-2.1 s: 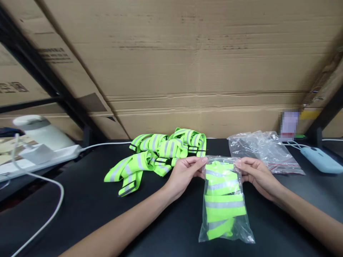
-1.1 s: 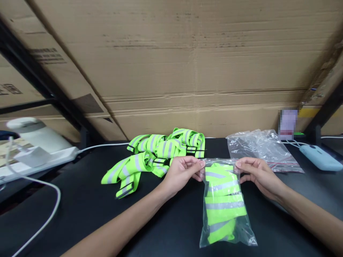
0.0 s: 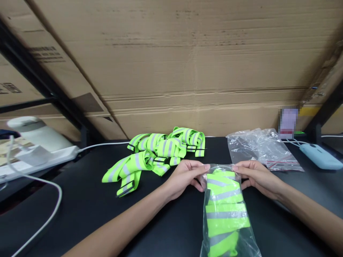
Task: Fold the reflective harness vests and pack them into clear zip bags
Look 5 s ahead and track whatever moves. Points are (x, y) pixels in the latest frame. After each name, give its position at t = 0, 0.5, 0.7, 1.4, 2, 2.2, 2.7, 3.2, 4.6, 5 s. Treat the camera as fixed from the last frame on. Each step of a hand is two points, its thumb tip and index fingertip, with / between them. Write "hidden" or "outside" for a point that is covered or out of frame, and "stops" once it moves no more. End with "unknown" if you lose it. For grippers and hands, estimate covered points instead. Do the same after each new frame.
clear zip bag with folded green vest: (227, 212) (224, 215) (225, 215) (226, 219) (227, 224) (228, 224) (227, 225) (229, 226) (223, 216) (221, 215)
left hand: (213, 166)/(209, 176) (215, 171)/(209, 177) (216, 170)/(212, 176) (218, 171)/(214, 180) (223, 179)/(216, 185) (223, 180)/(215, 185) (226, 182)/(219, 189) (226, 178)/(221, 187) (214, 165)/(216, 177) (213, 163)/(220, 178)
right hand: (232, 167)/(229, 174) (233, 173)/(234, 181) (231, 174)/(231, 180) (229, 177)/(231, 185) (226, 186)/(228, 189) (225, 188)/(225, 189) (224, 190)/(225, 192) (224, 189)/(226, 191) (230, 174)/(238, 186) (231, 169)/(235, 184)

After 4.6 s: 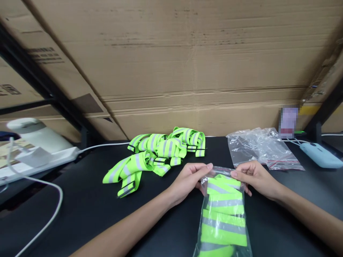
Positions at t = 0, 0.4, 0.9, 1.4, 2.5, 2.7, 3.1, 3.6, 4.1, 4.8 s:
clear zip bag with folded green vest: (223, 216) (222, 215) (221, 207) (229, 161) (231, 167) (237, 155) (240, 145) stops
empty clear zip bag: hidden hidden hidden hidden (270, 122) (283, 111) (266, 140) (255, 145) (263, 139) (263, 141)
left hand: (214, 165)/(216, 177) (214, 163)/(221, 177) (208, 157)/(215, 170) (198, 154)/(207, 151) (228, 184)/(227, 166) (236, 169)/(234, 155) (240, 158)/(239, 145) (238, 162)/(243, 149) (183, 157)/(181, 142) (167, 148)/(169, 137)
right hand: (230, 174)/(238, 186) (232, 169)/(236, 183) (230, 184)/(220, 179) (238, 170)/(232, 160) (285, 123)/(278, 124) (295, 125)/(289, 120) (270, 143)/(266, 143) (258, 155)/(252, 156) (264, 151)/(260, 144) (202, 170)/(200, 165)

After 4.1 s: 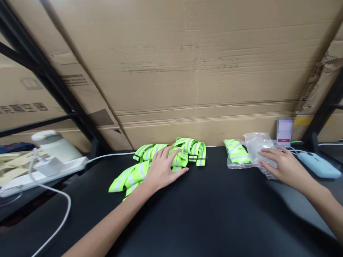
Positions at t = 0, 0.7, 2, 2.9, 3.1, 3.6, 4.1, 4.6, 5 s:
neon green reflective harness vest: (192, 149) (190, 150) (204, 172) (214, 186) (211, 175) (205, 176) (199, 192) (208, 192) (208, 194)
left hand: (185, 167)/(183, 151) (170, 158)/(172, 147) (176, 155)/(176, 147) (188, 180)/(195, 180) (178, 169)/(181, 170) (172, 163)/(175, 168) (189, 183)/(201, 172) (199, 175)/(199, 162) (196, 167)/(196, 167)
right hand: (262, 160)/(258, 153) (203, 178)/(201, 174) (204, 187)/(203, 175) (227, 161)/(224, 180) (232, 155)/(227, 173) (233, 156)/(232, 158) (221, 193)/(214, 177) (226, 166)/(220, 166) (232, 169)/(219, 169)

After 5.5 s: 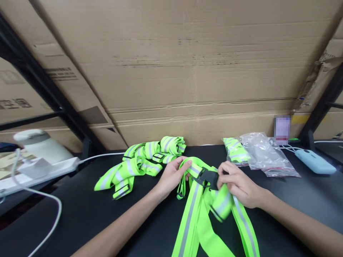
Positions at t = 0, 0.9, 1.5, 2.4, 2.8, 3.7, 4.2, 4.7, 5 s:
neon green reflective harness vest: (209, 194) (204, 191) (218, 138) (208, 188) (211, 190) (217, 189) (216, 191) stops
left hand: (194, 160)/(192, 164) (207, 138)/(222, 130) (200, 141)/(210, 153) (170, 189)/(171, 186) (164, 206)/(158, 192) (171, 212)/(167, 197) (174, 202)/(167, 189) (176, 201)/(158, 186) (170, 199)/(154, 191)
right hand: (226, 183)/(220, 191) (204, 156)/(209, 157) (228, 136)/(217, 140) (250, 189)/(245, 183) (264, 198)/(264, 182) (272, 201)/(272, 183) (274, 192)/(270, 181) (269, 201)/(275, 204) (273, 197)/(277, 200)

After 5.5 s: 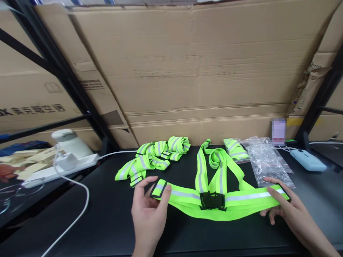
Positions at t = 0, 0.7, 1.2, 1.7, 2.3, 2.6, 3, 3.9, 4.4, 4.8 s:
left hand: (171, 184)/(158, 179) (223, 197)/(225, 195) (230, 213)/(236, 203) (198, 198)/(199, 203) (207, 208)/(208, 194) (204, 204)/(208, 190) (202, 213)/(210, 205) (204, 211)/(213, 197) (206, 213)/(213, 201) (206, 218)/(214, 201)
right hand: (267, 184)/(264, 179) (261, 190)/(266, 175) (262, 184)/(268, 171) (211, 195)/(215, 173) (219, 213)/(209, 187) (238, 211)/(228, 200) (241, 213)/(228, 202) (244, 211)/(231, 198) (241, 209)/(231, 194) (243, 208)/(234, 194)

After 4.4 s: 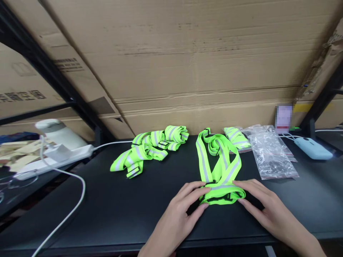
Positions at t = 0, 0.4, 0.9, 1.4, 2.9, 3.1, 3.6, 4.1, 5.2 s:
neon green reflective harness vest: (220, 174) (220, 179) (220, 186) (218, 190) (214, 192) (214, 192) (215, 193) (213, 190) (208, 192)
left hand: (205, 203)/(212, 192) (206, 209)/(214, 193) (205, 201)/(207, 193) (206, 196)/(207, 196) (204, 195)/(206, 194) (203, 194)/(205, 193) (215, 172)/(212, 161) (224, 148)/(218, 137) (221, 144)/(213, 139)
right hand: (242, 199)/(231, 185) (245, 199)/(235, 185) (238, 209)/(232, 192) (235, 201)/(231, 191) (233, 195)/(234, 184) (238, 202)/(225, 201) (227, 212)/(222, 202) (227, 212)/(219, 200) (226, 215)/(218, 203)

